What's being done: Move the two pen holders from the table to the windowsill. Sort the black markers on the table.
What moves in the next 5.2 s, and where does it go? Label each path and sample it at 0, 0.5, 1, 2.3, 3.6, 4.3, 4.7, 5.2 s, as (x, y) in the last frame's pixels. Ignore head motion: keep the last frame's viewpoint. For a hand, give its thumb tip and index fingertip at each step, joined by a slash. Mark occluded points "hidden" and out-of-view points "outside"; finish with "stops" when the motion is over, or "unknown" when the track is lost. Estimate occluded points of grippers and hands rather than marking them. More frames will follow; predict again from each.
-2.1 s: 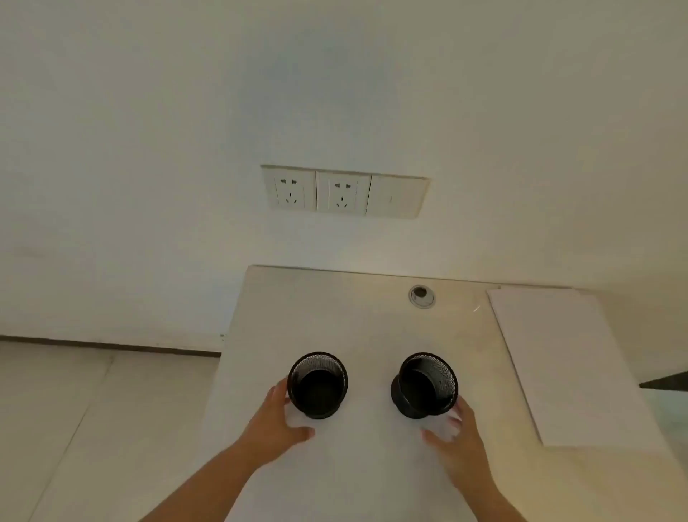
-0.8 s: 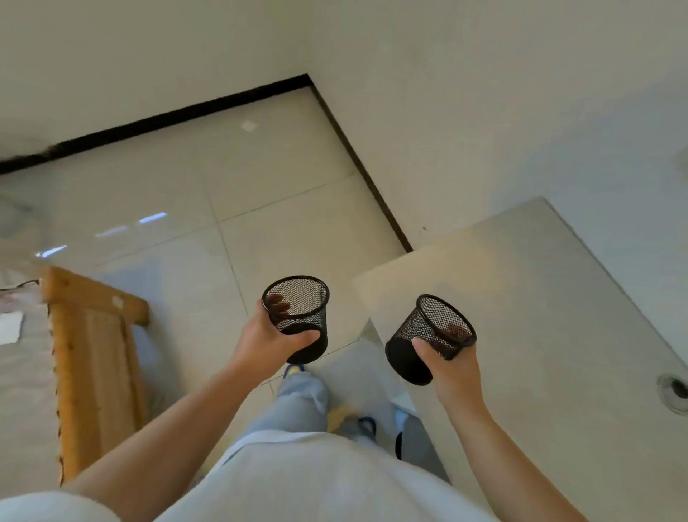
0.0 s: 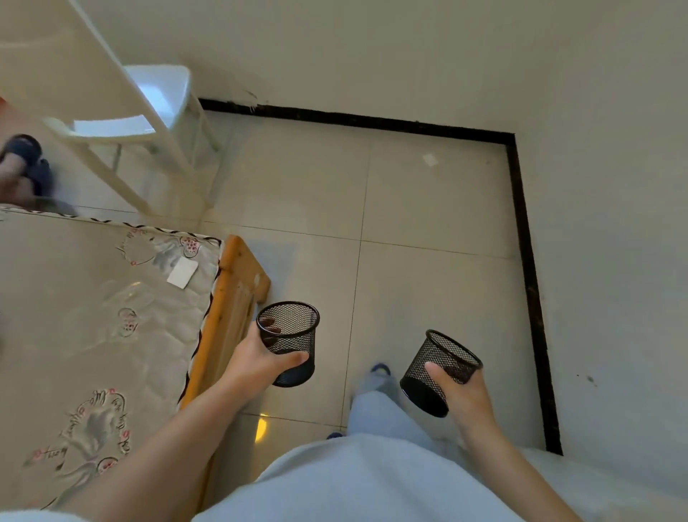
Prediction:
black mesh pen holder: (288, 341) (246, 216) (215, 135) outside outside outside stops
black mesh pen holder: (441, 372) (379, 203) (327, 117) outside outside outside outside outside
left hand: (308, 352)/(275, 317) (265, 207)/(233, 206) (228, 123)/(200, 129) outside outside outside outside outside
right hand: (424, 367)/(443, 357) (362, 191)/(374, 187) (308, 101)/(322, 102) outside outside outside outside outside

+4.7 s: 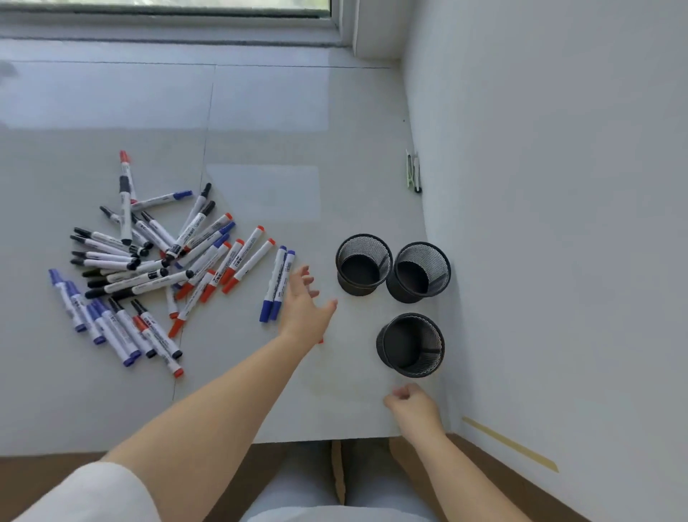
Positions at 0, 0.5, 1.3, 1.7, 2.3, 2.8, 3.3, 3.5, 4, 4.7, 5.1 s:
bunch of black markers: (104, 259) (104, 259) (104, 259) (119, 254) outside outside outside outside outside stops
bunch of black markers: (145, 284) (145, 284) (145, 284) (136, 290) (65, 262) outside outside outside stops
bunch of black markers: hidden hidden hidden (141, 262) (141, 262) (141, 262) (141, 262) (141, 262) (141, 262) (145, 257) (67, 217)
bunch of black markers: (151, 328) (151, 328) (151, 328) (151, 328) (151, 328) (151, 328) (151, 328) (151, 328) (151, 328) (145, 319) (147, 287)
left hand: (335, 297)/(309, 265) (141, 361)/(138, 351) (76, 259)/(81, 250) (111, 255)/(112, 242) outside outside outside outside (78, 270)/(88, 257) (126, 261)/(130, 254) (82, 232)/(69, 247)
right hand: (386, 397)/(389, 392) (252, 353)/(254, 350) (155, 301)/(140, 282) (148, 277)/(153, 283) (65, 275)/(75, 278) outside outside outside/(7, 321) (149, 326)/(173, 312) (134, 334)/(142, 326) (137, 292)/(139, 292)

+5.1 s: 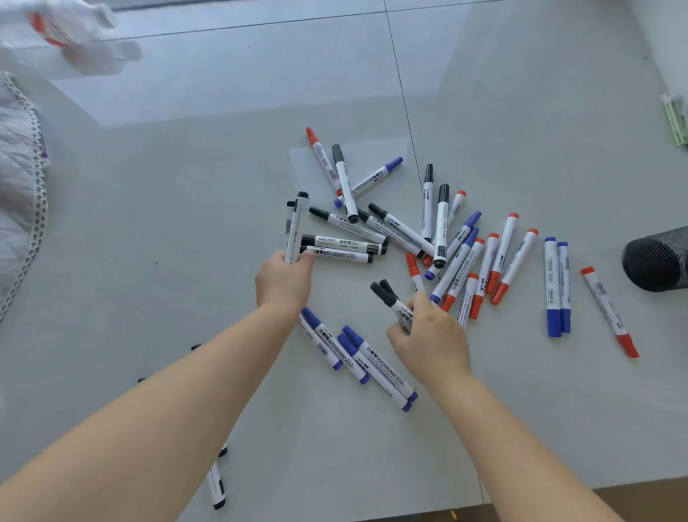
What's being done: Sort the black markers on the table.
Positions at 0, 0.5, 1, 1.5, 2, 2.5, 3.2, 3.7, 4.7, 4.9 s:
bunch of black markers: (295, 231) (295, 227) (325, 237) (248, 308) (111, 417) (138, 408) (119, 408) stops
bunch of black markers: (400, 309) (363, 225) (360, 248) (330, 321) (256, 385) (232, 373) (234, 380) stops
bunch of black markers: (397, 231) (397, 231) (397, 231) (397, 231) (397, 231) (397, 231) (397, 231) (397, 231) (385, 230) (381, 230)
bunch of black markers: (435, 215) (435, 215) (435, 215) (435, 215) (435, 215) (435, 215) (435, 215) (435, 215) (443, 208) (430, 197)
left hand: (307, 248)/(300, 269) (330, 229)/(321, 254) (337, 242)/(326, 253) (260, 308)/(257, 319) (120, 419)/(108, 427) (146, 424)/(105, 399) (156, 413)/(131, 371) (297, 307)/(295, 282) (379, 225)/(362, 230) (371, 224)/(361, 233)
right hand: (399, 319)/(409, 319) (364, 230)/(376, 227) (361, 266)/(377, 262) (309, 334)/(313, 340) (240, 410)/(249, 415) (206, 417)/(219, 373) (214, 415)/(230, 381) (413, 310)/(412, 294) (443, 205)/(454, 214) (431, 189)/(437, 193)

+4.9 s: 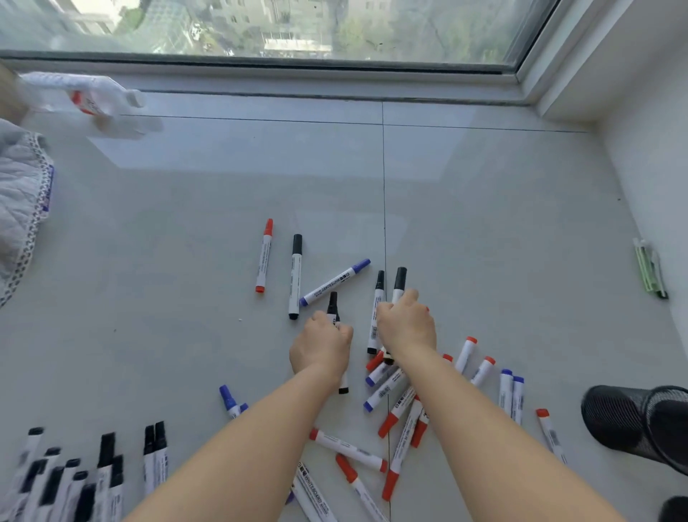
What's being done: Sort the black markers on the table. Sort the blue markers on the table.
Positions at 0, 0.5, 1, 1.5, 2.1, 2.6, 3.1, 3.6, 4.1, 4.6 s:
bunch of black markers: (337, 334) (237, 329) (126, 373) (12, 468) outside outside stops
bunch of black markers: (391, 307) (347, 273) (294, 274) (193, 433) (166, 456) (158, 473) stops
bunch of blue markers: (232, 401) (232, 401) (232, 401) (232, 401) (232, 401) (232, 401) (232, 401) (232, 401) (251, 434) (249, 422)
bunch of blue markers: (311, 495) (311, 495) (311, 495) (311, 495) (311, 495) (311, 495) (311, 495) (311, 495) (301, 455) (348, 452)
left hand: (331, 323)/(322, 328) (248, 312)/(249, 321) (146, 350)/(145, 372) (35, 451)/(49, 446) outside (36, 513)/(3, 469) (28, 518)/outside (123, 494)/(125, 444) (269, 425)/(240, 417) (251, 418)/(243, 423)
right hand: (393, 299)/(400, 303) (336, 281)/(345, 293) (284, 281)/(292, 291) (180, 445)/(187, 443) (157, 476)/(178, 471) (113, 499)/(156, 467) (112, 492)/(164, 460) (237, 520)/(268, 483) (300, 479)/(316, 448) (348, 475)/(349, 460)

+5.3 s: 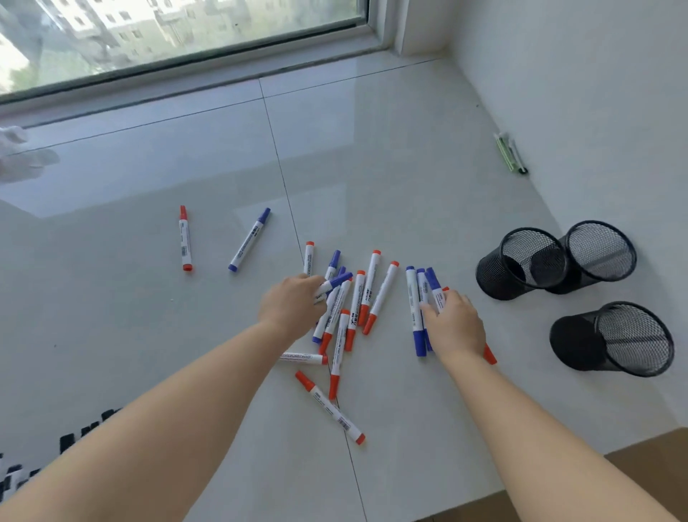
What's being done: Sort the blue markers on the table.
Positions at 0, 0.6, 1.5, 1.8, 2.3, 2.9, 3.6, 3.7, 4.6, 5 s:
bunch of blue markers: (328, 285) (332, 287) (186, 454) (205, 461) (201, 445) (206, 486) stops
bunch of blue markers: (436, 293) (429, 296) (251, 428) (243, 441) (232, 444) (240, 462) stops
blue marker: hidden hidden (319, 318) (319, 318) (319, 318) (319, 318) (329, 300) (328, 291) (135, 292) (120, 349)
blue marker: hidden hidden (412, 316) (412, 316) (412, 316) (412, 316) (425, 305) (424, 305) (258, 233) (232, 261)
blue marker: (249, 239) (249, 239) (249, 239) (249, 239) (249, 239) (249, 239) (249, 239) (249, 239) (246, 240) (217, 276)
left hand: (319, 293)/(321, 294) (312, 290)/(327, 276) (204, 438)/(203, 449) (215, 454)/(210, 464) (201, 452)/(189, 434) (230, 383)/(224, 354) (333, 298)/(319, 297) (327, 297)/(318, 299) (150, 293)/(160, 314) (156, 342)/(170, 360)
right hand: (428, 301)/(440, 303) (415, 300)/(425, 304) (240, 442)/(251, 441) (233, 460)/(247, 447) (235, 464)/(250, 421) (318, 382)/(320, 368) (420, 297)/(428, 298) (420, 297)/(427, 300) (246, 237)/(264, 243) (217, 276)/(226, 284)

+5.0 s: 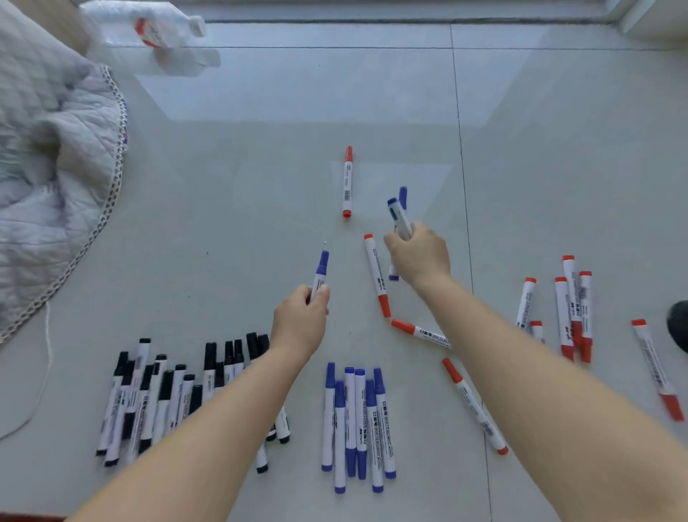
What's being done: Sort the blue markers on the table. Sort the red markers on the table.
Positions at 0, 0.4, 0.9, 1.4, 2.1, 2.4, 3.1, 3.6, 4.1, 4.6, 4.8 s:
blue marker: (318, 282) (327, 370) (322, 381) (304, 398) stops
blue marker: (401, 221) (407, 376) (403, 397) (403, 436) stops
blue marker: (399, 234) (405, 361) (389, 396) hidden hidden hidden hidden hidden hidden hidden hidden
bunch of red markers: (421, 334) (421, 334) (421, 334) (434, 333) (380, 252) (371, 230) (372, 203) (438, 349) (483, 400) (487, 412) (511, 471)
bunch of red markers: (475, 406) (475, 406) (475, 406) (462, 389) (521, 314) (484, 273) (463, 248) (478, 378) (525, 393) (523, 426) (543, 448)
left hand: (320, 282)/(325, 303) (328, 380)/(329, 400) (333, 416)/(311, 384) (402, 340)/(401, 316) (388, 264)/(369, 252) (370, 245)/(360, 229) (365, 216)/(353, 216) (443, 369)/(436, 372) (484, 415)/(475, 398) (481, 418)/(447, 382) (516, 378)/(505, 342)
right hand: (394, 234)/(399, 244) (406, 391)/(409, 401) (401, 419)/(413, 398) (467, 396)/(474, 388) (502, 320)/(536, 324) (472, 291)/(494, 287) (458, 275)/(478, 267) (463, 393)/(494, 372) (508, 416)/(533, 380) (510, 415)/(520, 379) (584, 404)/(595, 373)

